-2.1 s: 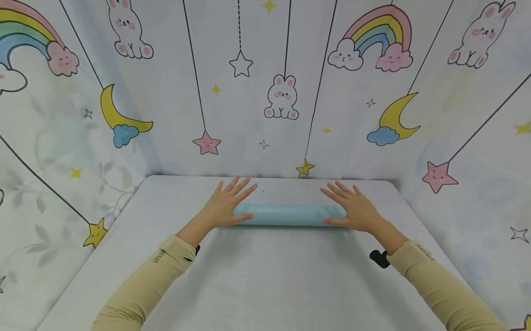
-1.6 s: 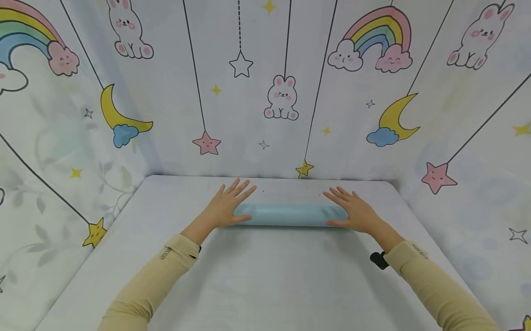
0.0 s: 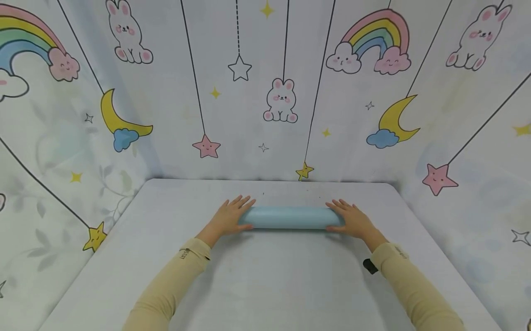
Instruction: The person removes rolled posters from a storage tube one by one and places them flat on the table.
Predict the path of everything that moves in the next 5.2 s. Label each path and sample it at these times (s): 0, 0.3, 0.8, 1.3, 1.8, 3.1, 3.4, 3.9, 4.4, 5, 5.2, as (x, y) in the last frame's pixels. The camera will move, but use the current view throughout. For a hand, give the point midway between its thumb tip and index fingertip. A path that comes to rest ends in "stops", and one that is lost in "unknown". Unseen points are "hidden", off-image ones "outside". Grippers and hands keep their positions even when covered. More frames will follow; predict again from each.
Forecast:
light blue poster tube: (287, 218) (287, 218) (288, 218) (289, 219) (295, 224) (313, 235) stops
left hand: (255, 214) (254, 217) (253, 217) (254, 218) (260, 224) (275, 234) stops
right hand: (329, 217) (329, 218) (330, 219) (331, 220) (339, 226) (357, 237) (356, 237) (341, 237) (318, 236) (305, 236) (305, 236)

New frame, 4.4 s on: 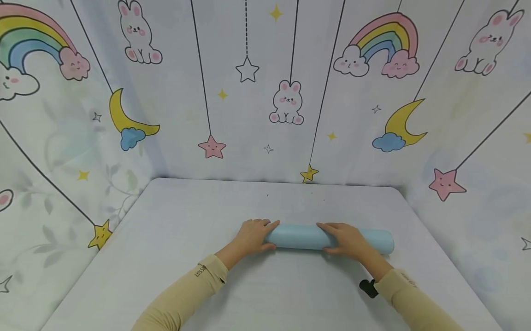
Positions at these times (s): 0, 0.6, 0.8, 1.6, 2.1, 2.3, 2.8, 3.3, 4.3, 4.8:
left hand: (279, 236) (279, 236) (280, 237) (275, 234) (246, 218) (239, 222) (239, 232) (244, 232) (245, 236) (246, 239)
right hand: (323, 239) (309, 238) stops

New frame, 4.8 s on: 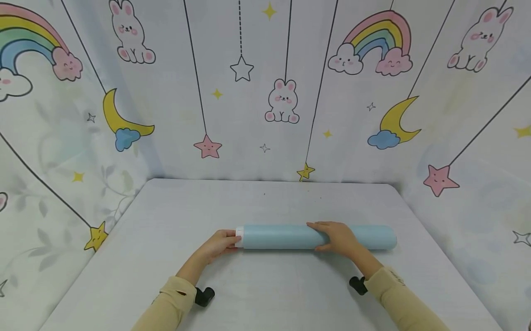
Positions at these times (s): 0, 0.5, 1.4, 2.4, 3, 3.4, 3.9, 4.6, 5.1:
light blue poster tube: (320, 237) (331, 238) (350, 240) (363, 241) stops
white-backed printed poster: (240, 236) (246, 238) (253, 237) (258, 237) stops
left hand: (243, 238) (243, 238) (240, 237) (237, 235) (236, 235) (231, 229) (251, 223) (283, 238) (284, 239)
right hand: (314, 238) (325, 239) (343, 241) (356, 240) stops

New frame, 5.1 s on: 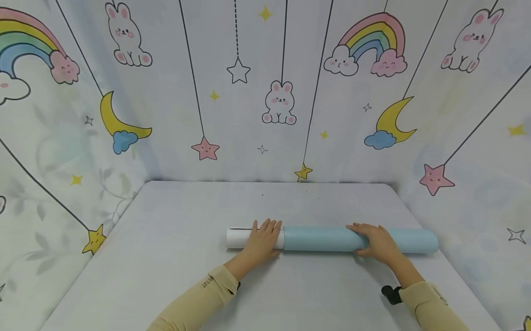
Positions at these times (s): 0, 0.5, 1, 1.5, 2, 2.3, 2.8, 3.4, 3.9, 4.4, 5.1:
light blue poster tube: (361, 240) (361, 240) (363, 241) (368, 241) (373, 242) (373, 241) (373, 235) (373, 224) (375, 217) (377, 215) (378, 214)
white-backed printed poster: (260, 238) (260, 238) (257, 238) (251, 239) (240, 241) stops
left hand: (282, 239) (280, 240) (274, 241) (266, 241) (254, 241) stops
right hand: (354, 240) (354, 241) (356, 241) (361, 241) (366, 242) (366, 241) (364, 233) (362, 219) (363, 210) (364, 206) (365, 206)

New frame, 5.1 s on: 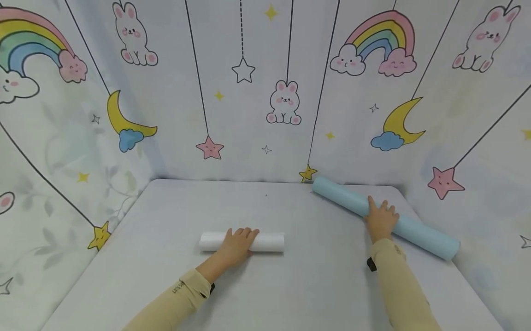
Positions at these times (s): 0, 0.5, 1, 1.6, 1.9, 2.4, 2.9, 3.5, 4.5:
white-backed printed poster: (242, 242) (242, 243) (239, 242) (242, 251) (251, 256) (271, 252) (278, 249) stops
left hand: (257, 243) (258, 242) (245, 241) (246, 246) (254, 248) (271, 242) (277, 239) stops
right hand: (370, 208) (371, 205) (363, 203) (349, 202) (339, 203) (317, 209) (300, 217) unknown

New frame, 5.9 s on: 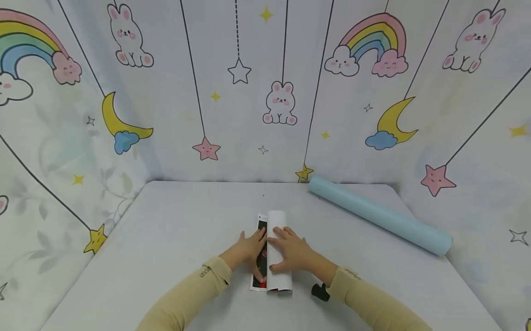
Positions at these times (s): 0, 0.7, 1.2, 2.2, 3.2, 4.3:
right hand: (269, 254) (268, 259) (276, 258) (281, 258) (308, 257) (328, 259)

